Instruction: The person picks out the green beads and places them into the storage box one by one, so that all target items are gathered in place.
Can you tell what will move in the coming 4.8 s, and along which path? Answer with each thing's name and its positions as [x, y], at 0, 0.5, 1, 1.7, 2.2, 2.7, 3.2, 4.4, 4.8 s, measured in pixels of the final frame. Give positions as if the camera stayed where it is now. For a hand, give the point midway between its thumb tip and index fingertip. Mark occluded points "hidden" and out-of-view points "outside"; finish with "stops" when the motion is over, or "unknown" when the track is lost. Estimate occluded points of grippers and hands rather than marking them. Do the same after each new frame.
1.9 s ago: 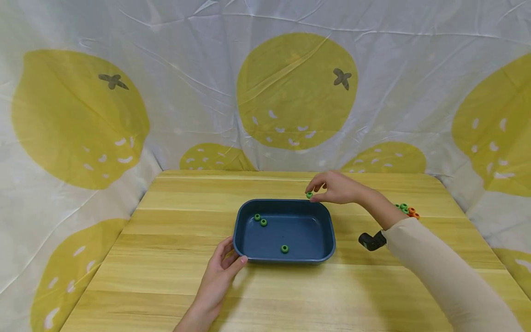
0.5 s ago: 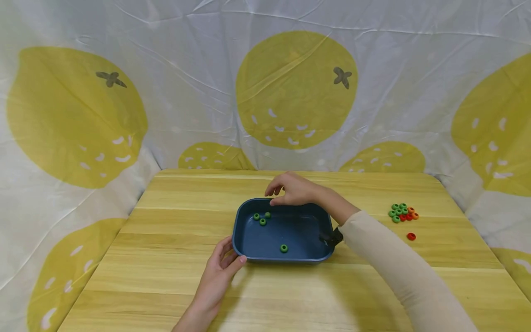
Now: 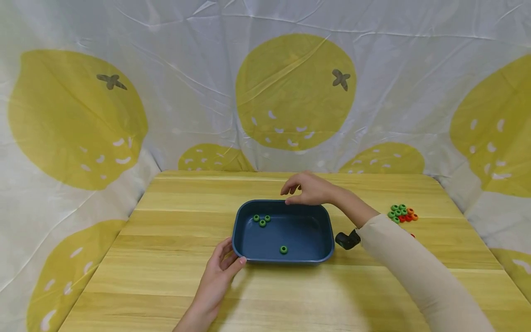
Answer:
green bead: [396, 220] [396, 220] [396, 220] [396, 220] [396, 220] [396, 220] [396, 220] [387, 210] [374, 203]
right hand: [278, 200] [297, 198] [317, 198] [348, 198] [369, 204] [388, 215] [391, 221] [381, 212] [369, 206]

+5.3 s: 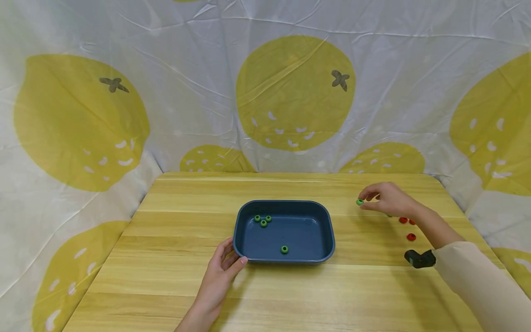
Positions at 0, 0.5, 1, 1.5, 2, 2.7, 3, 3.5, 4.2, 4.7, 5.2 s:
green bead: [360, 202] [344, 198] [325, 197] [304, 196] [283, 199] [276, 231] stops
right hand: [355, 205] [340, 203] [322, 201] [300, 200] [278, 202] [267, 203] [274, 203] [292, 201] [319, 200] [334, 200] [349, 199]

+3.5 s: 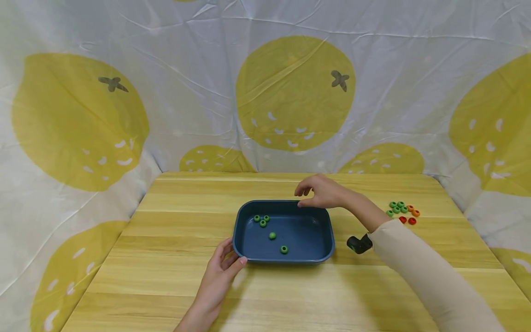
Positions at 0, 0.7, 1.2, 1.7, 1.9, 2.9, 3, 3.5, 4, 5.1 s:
green bead: [390, 213] [390, 213] [390, 213] [390, 213] [390, 213] [390, 213] [390, 213] [389, 212] [388, 213] [373, 204]
right hand: [292, 202] [319, 201] [334, 200] [349, 200] [356, 200] [377, 207] [379, 209] [382, 213] [381, 215] [365, 206]

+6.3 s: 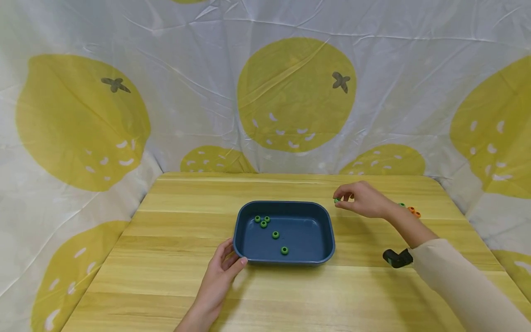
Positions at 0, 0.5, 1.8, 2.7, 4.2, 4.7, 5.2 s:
green bead: [337, 201] [318, 199] [271, 227] stops
right hand: [330, 204] [311, 202] [271, 203] [304, 198] [375, 191] [394, 197] [402, 210]

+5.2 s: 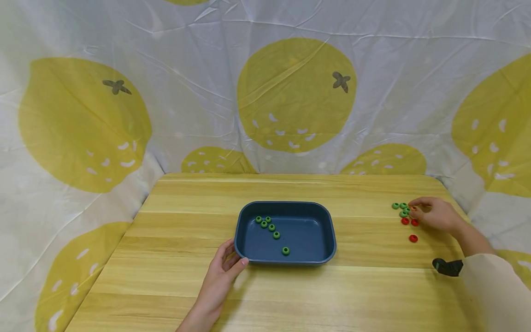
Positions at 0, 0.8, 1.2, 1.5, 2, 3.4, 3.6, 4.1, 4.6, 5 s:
green bead: [407, 211] [408, 210] [406, 206] [398, 203] [381, 200] [329, 198] [321, 199] [305, 201] [284, 204] [277, 206]
right hand: [403, 209] [401, 211] [399, 207] [391, 205] [375, 202] [324, 202] [316, 203] [298, 204] [277, 206] [270, 208]

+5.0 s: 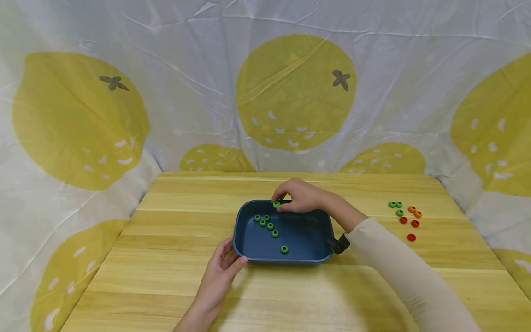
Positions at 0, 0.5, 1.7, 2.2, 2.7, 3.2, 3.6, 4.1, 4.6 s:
green bead: [276, 205] [274, 220] stops
right hand: [269, 207] [267, 206] [311, 198] [339, 192] [360, 188] [380, 193] [392, 199] [393, 205] [393, 205]

